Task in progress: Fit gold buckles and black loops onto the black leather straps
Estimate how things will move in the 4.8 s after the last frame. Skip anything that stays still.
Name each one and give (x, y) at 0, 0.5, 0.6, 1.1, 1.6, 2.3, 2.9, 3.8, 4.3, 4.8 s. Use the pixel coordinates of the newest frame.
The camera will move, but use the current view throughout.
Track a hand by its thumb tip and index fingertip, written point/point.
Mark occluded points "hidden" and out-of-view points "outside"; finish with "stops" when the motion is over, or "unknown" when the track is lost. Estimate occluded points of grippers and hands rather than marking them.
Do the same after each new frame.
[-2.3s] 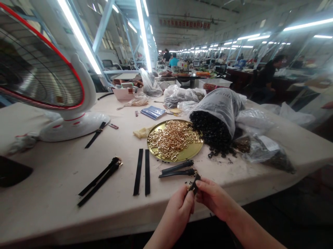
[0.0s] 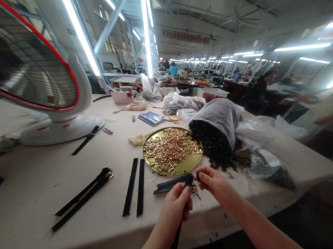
black leather strap with gold buckle: (187, 187) (190, 199) (188, 201) (187, 192) (185, 194) (196, 224) (195, 214) (194, 208) (197, 214) (201, 225)
small black loop: (198, 177) (197, 192) (194, 193) (190, 188) hidden hidden hidden hidden hidden hidden
left hand: (192, 186)/(191, 193) (193, 204)/(195, 210) (192, 205)/(194, 211) (189, 196)/(191, 199) (187, 199)/(185, 194) (195, 214)/(190, 213) (198, 223)/(194, 210) (192, 217)/(191, 216) (194, 223)/(194, 220) (199, 228)/(201, 229)
right hand: (199, 174)/(197, 172) (198, 193)/(195, 189) (197, 195)/(194, 191) (191, 189)/(191, 189) (192, 185)/(193, 188) (198, 222)/(192, 209) (198, 208)/(200, 202) (197, 206)/(196, 207) (202, 215)/(199, 212) (205, 224)/(202, 223)

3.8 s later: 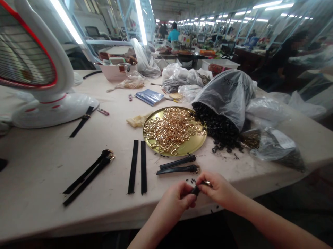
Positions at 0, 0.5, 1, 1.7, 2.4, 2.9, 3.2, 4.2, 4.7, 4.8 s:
black leather strap with gold buckle: (197, 190) (200, 195) (204, 206) (181, 200) (191, 196) (196, 209) (200, 210) (189, 187) (175, 166) (176, 166)
black leather strap: (133, 167) (133, 167) (133, 167) (133, 167) (133, 167) (133, 167) (133, 167) (133, 167) (134, 152) (134, 152)
small black loop: hidden hidden hidden (197, 195) (197, 196) (200, 209) (200, 211) hidden hidden hidden
left hand: (194, 197)/(194, 196) (197, 203)/(197, 200) (203, 210)/(204, 210) (196, 202)/(195, 200) (191, 209)/(188, 192) (198, 219)/(200, 210) (199, 214)/(197, 215) (186, 190)/(188, 184) (150, 161)/(146, 164) (146, 162)/(140, 165)
right hand: (200, 187)/(199, 189) (205, 196)/(203, 194) (208, 205)/(205, 204) (200, 195)/(200, 192) (200, 194)/(200, 192) (202, 210)/(202, 206) (206, 212)/(200, 202) (192, 193)/(189, 186) (188, 170)/(184, 160) (189, 172)/(185, 161)

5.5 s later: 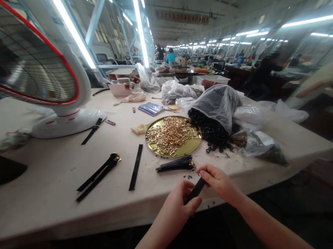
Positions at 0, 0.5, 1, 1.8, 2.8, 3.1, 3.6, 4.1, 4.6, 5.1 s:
black leather strap: (195, 192) (191, 179) (191, 174) (196, 174) (177, 155) (172, 150) (183, 170) (180, 172) (184, 169) (180, 168)
gold buckle: hidden hidden hidden hidden hidden (182, 147) (186, 154) (190, 162) stops
small black loop: hidden (208, 146) (206, 143) (201, 168) hidden hidden hidden hidden hidden hidden
left hand: (198, 198)/(195, 193) (195, 173)/(197, 170) (195, 168)/(197, 167) (195, 178)/(197, 186) unknown
right hand: (200, 171)/(197, 173) (210, 147)/(207, 144) (208, 148)/(207, 148) (201, 172)/(197, 166) (185, 135)/(185, 136) (184, 146)/(186, 147) (188, 164)/(184, 162) (194, 166)/(193, 159) (191, 163)/(190, 165) (192, 162)/(193, 166)

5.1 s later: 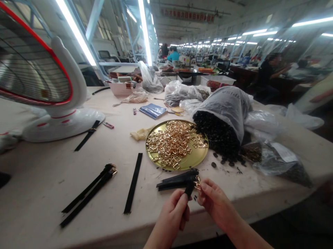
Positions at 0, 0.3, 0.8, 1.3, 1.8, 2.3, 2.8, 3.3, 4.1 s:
black leather strap: (188, 192) (194, 199) (193, 202) (199, 211) (197, 204) (193, 201) (194, 195) (198, 201) (198, 203)
gold buckle: (197, 184) (196, 187) (193, 202) (198, 210) (196, 204) (193, 196) (193, 198) (194, 204) (194, 204)
left hand: (188, 194)/(191, 202) (192, 198)/(196, 206) (195, 213)/(198, 212) (202, 224)/(204, 226) (199, 213)/(200, 217) (192, 214)/(195, 210) (195, 206)/(194, 213) (197, 209)/(196, 219) (197, 209)/(197, 222)
right hand: (203, 185)/(204, 189) (203, 187)/(205, 192) (196, 206)/(197, 205) (204, 208)/(202, 207) (198, 201)/(198, 200) (196, 192)/(197, 193) (194, 196)/(195, 193) (203, 195)/(198, 203) (201, 200)/(197, 208)

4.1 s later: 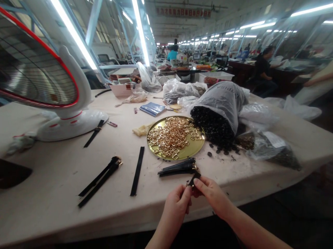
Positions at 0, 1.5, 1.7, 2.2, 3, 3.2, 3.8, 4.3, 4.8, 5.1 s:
black leather strap: (193, 183) (192, 184) (187, 172) (191, 163) (194, 193) (196, 198) (194, 191) (193, 189) (195, 193) (196, 199)
gold buckle: (189, 184) hidden hidden hidden (191, 188) (193, 189) (198, 183) (201, 178) (203, 183) (204, 191)
small black loop: (210, 154) (210, 154) (210, 154) (199, 159) hidden hidden hidden hidden hidden hidden
left hand: (191, 187)/(192, 198) (192, 186)/(191, 183) (190, 174)/(188, 183) (193, 166)/(192, 174) (194, 190)/(193, 187) (196, 192)/(192, 195) (197, 196)/(197, 192) (196, 197)/(194, 183) (195, 199)/(196, 198) (197, 203)/(196, 201)
right hand: (194, 180)/(192, 187) (196, 186)/(193, 192) (209, 161)/(206, 159) (201, 157)/(199, 157) (203, 188)/(195, 192) (198, 195)/(194, 185) (196, 183)/(199, 182) (193, 184)/(196, 182) (196, 190)/(198, 188) (200, 197)/(199, 195)

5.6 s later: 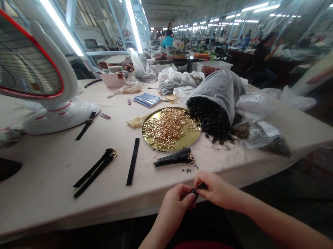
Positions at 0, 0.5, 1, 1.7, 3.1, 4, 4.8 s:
black leather strap: (195, 192) (188, 185) (187, 181) (184, 173) hidden hidden hidden
black leather strap: (133, 161) (133, 161) (133, 161) (133, 161) (133, 161) (181, 158) (180, 159)
bunch of buckled black straps: (174, 158) (174, 158) (174, 158) (174, 158) (72, 159) (82, 152) (82, 152)
gold buckle: (196, 178) (195, 177) (193, 175) (190, 167) hidden hidden hidden
left hand: (195, 196)/(195, 195) (189, 192)/(189, 190) (189, 185)/(188, 185) (185, 176)/(182, 181) (105, 153)/(100, 149) (176, 160)/(178, 161) unknown
right hand: (198, 192)/(197, 191) (194, 184)/(191, 178) (191, 180)/(191, 176) (190, 168)/(189, 168) (199, 163)/(198, 160) (185, 144)/(184, 145) (198, 131)/(197, 133)

